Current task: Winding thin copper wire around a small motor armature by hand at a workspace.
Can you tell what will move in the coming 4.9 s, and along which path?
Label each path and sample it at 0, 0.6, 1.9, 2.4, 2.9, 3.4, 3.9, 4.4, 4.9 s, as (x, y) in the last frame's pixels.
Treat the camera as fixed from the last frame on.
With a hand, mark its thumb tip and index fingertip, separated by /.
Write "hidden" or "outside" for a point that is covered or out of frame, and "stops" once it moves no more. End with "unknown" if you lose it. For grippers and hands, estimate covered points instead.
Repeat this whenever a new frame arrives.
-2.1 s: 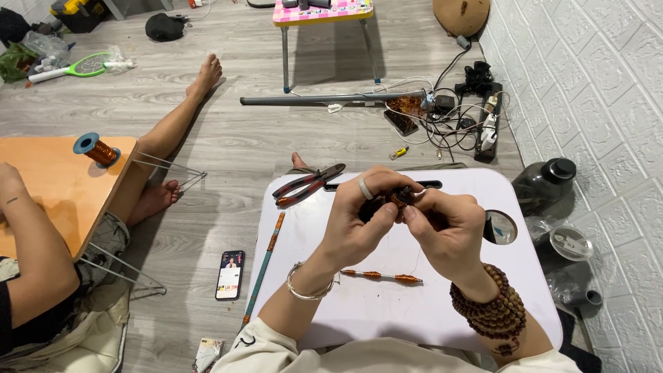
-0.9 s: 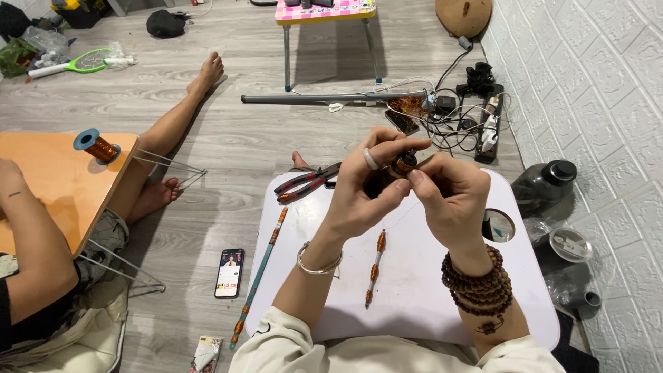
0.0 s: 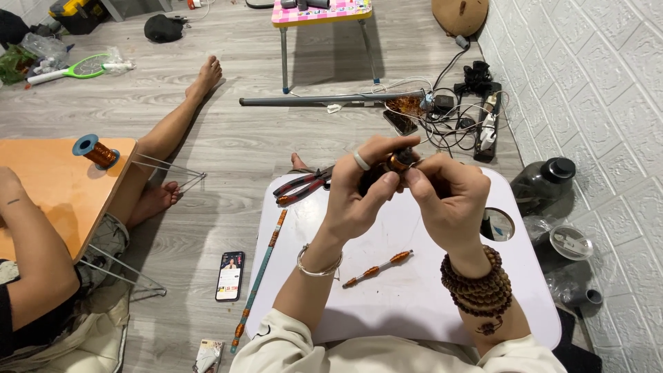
small motor armature with copper windings: (397, 163) (398, 163) (384, 172) (396, 169) (396, 175) (389, 174) (396, 173) (396, 168) (388, 172)
left hand: (397, 170)/(416, 139) (399, 172)/(407, 136) (383, 180)/(401, 161) (393, 177)/(407, 138) (393, 180)/(417, 149) (391, 182)/(410, 163) (397, 184)/(414, 145) (393, 176)/(417, 136) (393, 181)/(412, 160)

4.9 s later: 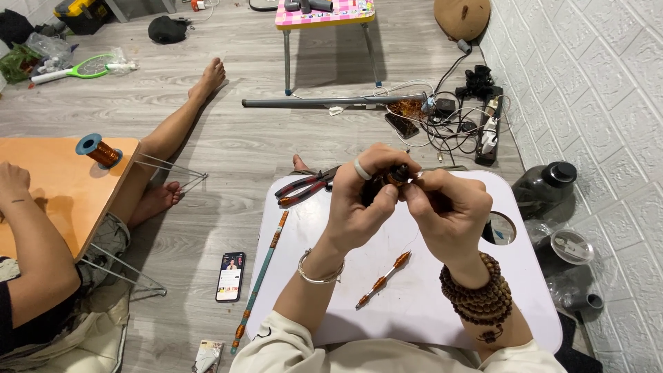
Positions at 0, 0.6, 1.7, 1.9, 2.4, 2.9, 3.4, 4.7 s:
small motor armature with copper windings: (393, 177) (389, 177) (399, 172) (401, 166) (404, 161) (409, 155) (419, 157) (399, 171)
left hand: (397, 185)/(416, 166) (397, 189)/(411, 174) (394, 174)/(415, 143) (394, 166)/(410, 138) (399, 162)/(407, 127) (410, 170)/(422, 130) (414, 190)/(422, 133) (393, 177)/(412, 170)
right hand: (408, 183)/(409, 201) (405, 184)/(406, 202) (410, 180)/(412, 200) (410, 172)/(413, 194) (408, 166)/(404, 160) (416, 161)/(404, 158) (429, 160)/(422, 153) (418, 178)/(420, 179)

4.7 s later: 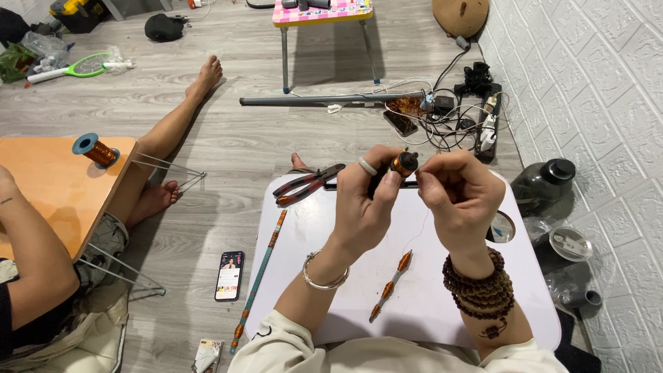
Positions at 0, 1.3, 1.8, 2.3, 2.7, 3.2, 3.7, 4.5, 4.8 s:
small motor armature with copper windings: (401, 166) (403, 169) (406, 167) (397, 172) (399, 174) (405, 173) (403, 171) (393, 176) (392, 177)
left hand: (396, 171)/(414, 164) (412, 184)/(420, 150) (407, 178)/(423, 153) (391, 182)/(412, 160) (393, 184)/(413, 164) (405, 184)/(416, 152) (393, 176)/(421, 156) (392, 187)/(411, 164) (390, 188)/(409, 165)
right hand: (420, 173)/(422, 173) (424, 172)/(426, 173) (419, 175)/(424, 178) (406, 181)/(415, 183) (407, 184)/(414, 187) (418, 180)/(421, 182) (412, 184)/(418, 188) (406, 183)/(407, 183) (406, 182)/(407, 182)

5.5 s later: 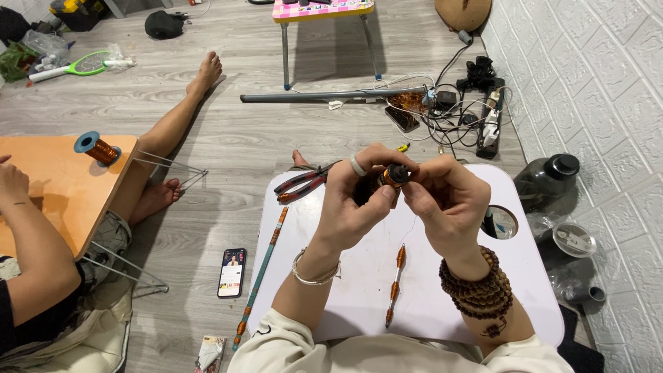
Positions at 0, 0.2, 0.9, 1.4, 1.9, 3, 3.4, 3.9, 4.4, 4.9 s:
small motor armature with copper windings: (391, 177) (389, 177) (392, 176) (390, 178) (389, 178) (392, 182) (396, 184) (390, 185) (383, 193) (387, 191)
left hand: (393, 191)/(410, 167) (393, 190)/(409, 166) (396, 191)/(411, 164) (391, 188)/(407, 167) (383, 184)/(409, 167) (385, 188)/(413, 165) (401, 195)/(414, 158) (392, 195)/(406, 162) (387, 204)/(401, 177) (392, 203)/(407, 173)
right hand: (404, 182)/(405, 183) (404, 183)/(405, 184) (408, 181)/(411, 185) (406, 183)/(410, 186) (406, 182)/(412, 189) (414, 181)/(418, 191) (429, 177)/(430, 188) (421, 179)/(424, 191) (411, 183)/(414, 194) (414, 185)/(416, 194)

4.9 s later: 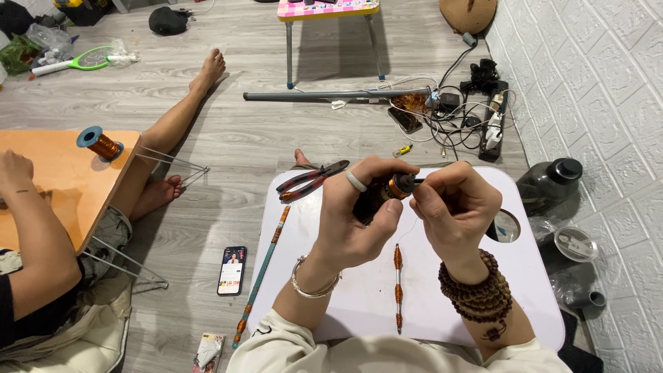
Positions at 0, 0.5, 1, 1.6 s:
left hand: (398, 201)/(414, 172) (415, 194)/(421, 157) (399, 190)/(426, 162) (397, 208)/(418, 180)
right hand: (419, 183)/(421, 193) (427, 183)/(430, 194) (419, 190)/(423, 198) (412, 201)/(421, 201)

